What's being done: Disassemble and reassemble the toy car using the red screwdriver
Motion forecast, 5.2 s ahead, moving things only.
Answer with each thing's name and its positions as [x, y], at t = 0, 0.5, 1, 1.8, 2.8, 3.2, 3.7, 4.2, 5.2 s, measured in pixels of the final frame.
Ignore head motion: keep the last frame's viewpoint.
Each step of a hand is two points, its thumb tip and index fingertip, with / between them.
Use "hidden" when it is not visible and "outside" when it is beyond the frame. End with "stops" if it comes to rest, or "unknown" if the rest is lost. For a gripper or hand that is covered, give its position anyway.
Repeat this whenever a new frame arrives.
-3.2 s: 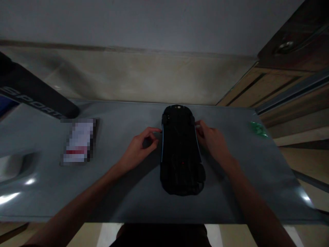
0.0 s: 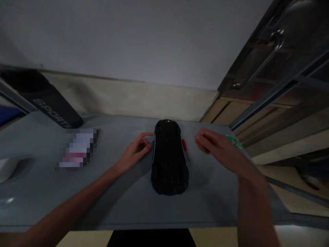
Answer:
red screwdriver: [185, 147] [186, 142] [191, 133] [188, 132] [191, 135] stops
right hand: [192, 135]/[190, 138] [185, 141]/[182, 138] [189, 133]/[195, 127] [184, 134]/[186, 128] [185, 138]/[183, 126] stops

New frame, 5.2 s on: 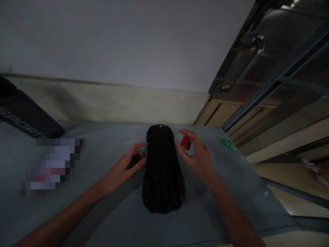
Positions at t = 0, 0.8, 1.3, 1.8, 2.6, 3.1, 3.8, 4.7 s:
red screwdriver: [184, 141] [185, 142] [185, 143] [186, 143] [195, 136] [163, 143] hidden [146, 139]
right hand: [178, 143]/[176, 132] [179, 143]/[176, 133] [181, 144]/[175, 133] [181, 144]/[176, 131] [190, 132]/[190, 129] [155, 144]/[158, 146] [144, 138]/[145, 141] [146, 141]/[144, 143]

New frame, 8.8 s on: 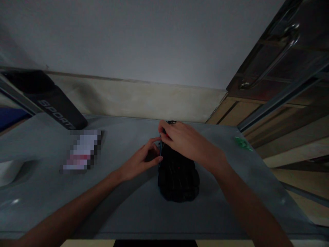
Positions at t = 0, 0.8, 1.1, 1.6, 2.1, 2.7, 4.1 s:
red screwdriver: [166, 135] [166, 136] [165, 135] [165, 134] [166, 135] [167, 136] [198, 148]
right hand: [163, 134]/[159, 134] [161, 138]/[156, 136] [162, 135]/[157, 135] [161, 136]/[155, 133] [161, 136]/[155, 134] [170, 138]/[164, 141] [194, 140]/[191, 141]

